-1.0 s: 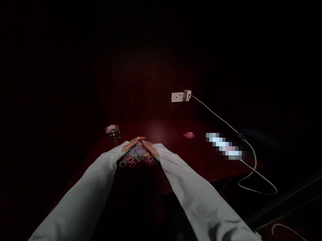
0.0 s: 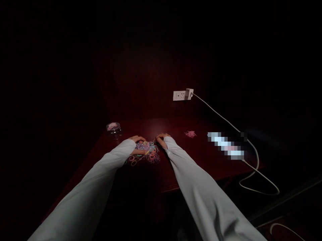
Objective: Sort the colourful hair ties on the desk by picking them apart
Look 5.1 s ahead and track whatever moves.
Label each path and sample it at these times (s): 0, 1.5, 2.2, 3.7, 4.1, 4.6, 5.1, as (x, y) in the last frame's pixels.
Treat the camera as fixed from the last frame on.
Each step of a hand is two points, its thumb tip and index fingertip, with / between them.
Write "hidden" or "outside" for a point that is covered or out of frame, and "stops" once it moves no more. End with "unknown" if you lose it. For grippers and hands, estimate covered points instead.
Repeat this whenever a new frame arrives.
left hand: (145, 151)/(146, 142) (139, 132)/(138, 130) (139, 134)/(139, 132) (141, 135)/(142, 135) (142, 134)/(142, 135) (141, 134)/(143, 135) (141, 131)/(144, 135)
right hand: (156, 137)/(153, 141) (155, 138)/(152, 142) (150, 142)/(149, 139) stops

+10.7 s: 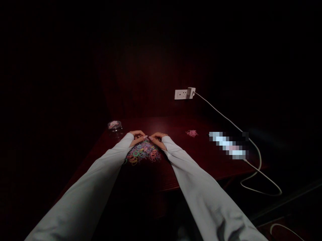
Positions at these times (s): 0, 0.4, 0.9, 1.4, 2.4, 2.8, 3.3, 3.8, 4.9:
small pink hair tie: (148, 137) (148, 139) (167, 135) (187, 133) hidden hidden hidden hidden hidden
left hand: (148, 137)/(145, 139) (147, 138)/(146, 139) (144, 137)/(145, 137) (144, 138)/(144, 139) (148, 153)/(151, 142) (145, 142)/(147, 139) (143, 137)/(145, 136) (137, 129)/(138, 135) (135, 125)/(137, 137)
right hand: (147, 136)/(148, 140) (147, 141)/(148, 140) (167, 134)/(168, 136) (187, 130)/(190, 134) (169, 131)/(171, 136) (155, 134)/(157, 139) (154, 143)/(154, 140) (150, 151)/(150, 141) (139, 142)/(139, 138)

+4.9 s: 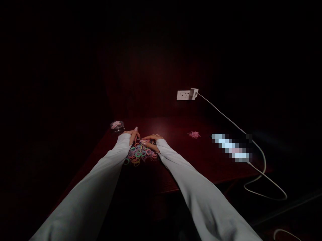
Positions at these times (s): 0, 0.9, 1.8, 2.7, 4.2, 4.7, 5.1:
small pink hair tie: hidden hidden hidden (156, 142) (155, 138) (173, 131) (193, 132)
left hand: (137, 127)/(139, 138) (142, 158)/(148, 138) (145, 151)/(148, 145) (147, 139)/(150, 140) (145, 133)/(147, 132) (146, 138)/(147, 135) (146, 141)/(147, 139)
right hand: (141, 142)/(141, 139) (152, 140)/(152, 137) (158, 150)/(157, 147) (157, 143)/(156, 142) (155, 136)/(155, 139) (173, 130)/(174, 133) (194, 130)/(194, 132)

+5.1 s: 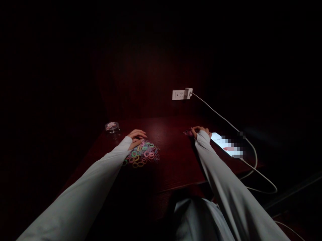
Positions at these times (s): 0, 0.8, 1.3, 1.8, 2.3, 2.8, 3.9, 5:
left hand: (144, 140)/(145, 138) (145, 140)/(146, 140) (145, 139)/(146, 140) (143, 133)/(145, 134) (140, 131)/(142, 132) (141, 142)/(142, 138) (140, 143)/(139, 143) (141, 135)/(141, 137)
right hand: (191, 128)/(192, 130) (183, 133)/(187, 126) (185, 131)/(186, 129) (156, 134)/(155, 133) (142, 151)/(139, 142) (148, 138)/(148, 137) (150, 136)/(149, 135) (149, 135)/(147, 133)

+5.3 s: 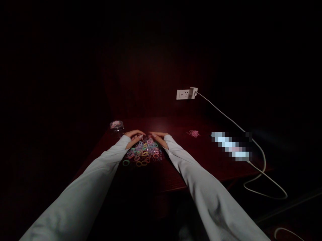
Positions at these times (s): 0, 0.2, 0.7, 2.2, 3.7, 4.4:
left hand: (143, 135)/(145, 136) (141, 132)/(144, 134) (137, 129)/(143, 129) (145, 140)/(150, 136) (148, 157)/(151, 141) (152, 143)/(152, 144)
right hand: (151, 133)/(148, 132) (154, 130)/(148, 131) (149, 136)/(146, 136) (150, 142)/(150, 144) (150, 144)/(150, 145) (151, 139)/(149, 135)

